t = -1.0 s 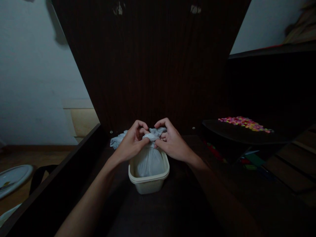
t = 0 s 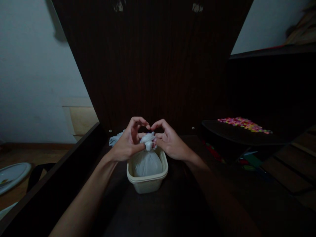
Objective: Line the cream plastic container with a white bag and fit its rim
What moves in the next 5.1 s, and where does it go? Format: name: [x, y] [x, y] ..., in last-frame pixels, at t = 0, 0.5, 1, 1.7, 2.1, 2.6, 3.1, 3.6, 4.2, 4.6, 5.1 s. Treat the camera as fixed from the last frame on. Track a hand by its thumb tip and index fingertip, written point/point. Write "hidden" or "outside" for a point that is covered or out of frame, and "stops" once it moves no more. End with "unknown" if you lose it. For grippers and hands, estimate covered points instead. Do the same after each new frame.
left hand: [154, 147]/[146, 125] [151, 143]/[147, 125] [150, 143]/[151, 128] [151, 145]/[145, 126] [149, 141]/[147, 131] [151, 143]/[148, 134] [152, 142]/[154, 127] [151, 144]/[148, 143] [149, 147]/[149, 142] [152, 153]/[147, 154] [157, 147]/[148, 142]
right hand: [152, 142]/[154, 130] [151, 145]/[153, 131] [153, 144]/[155, 130] [153, 138]/[152, 132] [156, 139]/[156, 129] [153, 144]/[154, 131] [156, 139]/[154, 133] [159, 137]/[152, 137] [155, 139]/[158, 137] [158, 137]/[153, 136] [152, 144]/[152, 136]

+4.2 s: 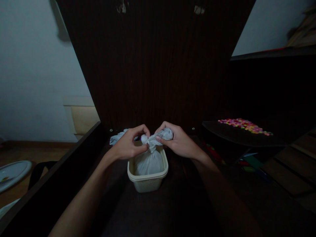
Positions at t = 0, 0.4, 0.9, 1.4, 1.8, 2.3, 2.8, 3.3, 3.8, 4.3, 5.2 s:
left hand: [150, 146]/[149, 141] [152, 153]/[148, 153] [157, 146]/[149, 141] [157, 153]/[151, 140] [157, 156]/[154, 150] [158, 154]/[156, 149] [158, 157]/[155, 157] [158, 151]/[155, 149] [154, 148]/[152, 146] [159, 155]/[155, 154] [159, 151]/[151, 140]
right hand: [156, 139]/[158, 136] [159, 137]/[153, 136] [153, 143]/[153, 135] [159, 138]/[156, 137] [161, 134]/[160, 135] [156, 134]/[158, 137] [165, 125]/[167, 129] [158, 135]/[166, 135] [154, 142]/[155, 144] [163, 132]/[163, 137] [155, 144]/[152, 142]

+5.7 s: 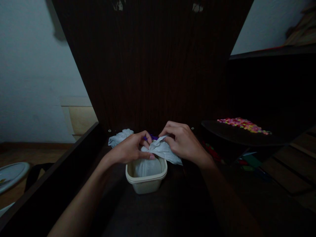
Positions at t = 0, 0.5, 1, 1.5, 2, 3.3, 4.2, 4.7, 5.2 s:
knotted white plastic bag: [150, 163] [149, 163] [149, 163] [150, 162] [148, 163] [148, 163] [149, 163] [146, 161] [148, 149]
left hand: [156, 158]/[151, 145] [155, 155]/[151, 143] [158, 156]/[151, 140] [158, 158]/[151, 149] [154, 154]/[148, 144] [156, 154]/[152, 145] [157, 157]/[154, 152] [136, 179]/[137, 138] [143, 194]/[127, 142]
right hand: [167, 136]/[159, 139] [159, 141]/[152, 138] [153, 140]/[155, 142] [162, 131]/[165, 135] [155, 151]/[148, 142] [158, 140]/[153, 143] [152, 151]/[149, 147] [150, 159]/[149, 151] [154, 126]/[157, 130]

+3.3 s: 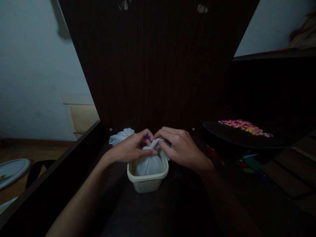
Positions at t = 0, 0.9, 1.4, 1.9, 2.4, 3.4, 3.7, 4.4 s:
knotted white plastic bag: [150, 162] [150, 163] [147, 161] [148, 149] [174, 114] [174, 139] stops
left hand: [157, 153]/[153, 144] [159, 156]/[155, 152] [138, 177]/[139, 138] [144, 192]/[129, 141] [140, 191]/[131, 143] [140, 192]/[130, 145] [141, 193]/[130, 146] [142, 189]/[130, 145]
right hand: [160, 140]/[155, 142] [154, 150]/[151, 146] [151, 159]/[151, 151] [157, 125]/[159, 129] [181, 95]/[180, 97] [167, 142]/[171, 134] [170, 141]/[173, 133] [172, 138]/[177, 128]

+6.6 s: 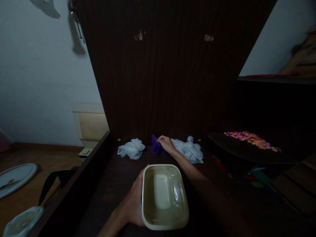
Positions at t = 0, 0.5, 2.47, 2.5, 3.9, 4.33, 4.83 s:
cream plastic container: [164, 197] [163, 185] [163, 188] [163, 188] [166, 192] [165, 190] [164, 189]
purple cloth: [157, 145] [172, 140] [156, 206] [156, 207] [165, 199] [163, 189] [157, 187]
left hand: [155, 226]/[150, 169] [158, 208]/[148, 164] [159, 205]/[151, 170] [159, 206]/[151, 170] [160, 205]/[155, 172] [162, 209]/[156, 178] [159, 203]/[153, 176]
right hand: [157, 140]/[157, 142] [176, 130]/[173, 133] [154, 216]/[153, 212] [154, 216]/[153, 212] outside/[156, 195] outside/[147, 191] outside/[145, 192]

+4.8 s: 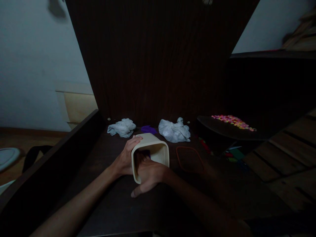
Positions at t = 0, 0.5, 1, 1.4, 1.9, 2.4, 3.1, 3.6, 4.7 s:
purple cloth: [145, 157] [141, 165] [151, 169] [150, 161] [148, 159] [143, 158] [147, 170] hidden [150, 167]
left hand: [146, 170]/[140, 144] [143, 168]/[139, 140] [144, 174]/[143, 143] [145, 174]/[146, 145] [144, 174]/[143, 146] [145, 169]/[143, 145] [144, 172]/[142, 140] [145, 171]/[143, 141] [141, 171]/[140, 138]
right hand: [131, 199]/[133, 164] [131, 217]/[131, 166] [151, 218]/[145, 170] [143, 204]/[140, 163] [136, 201]/[136, 165] [127, 204]/[133, 173] [149, 225]/[141, 171] unknown

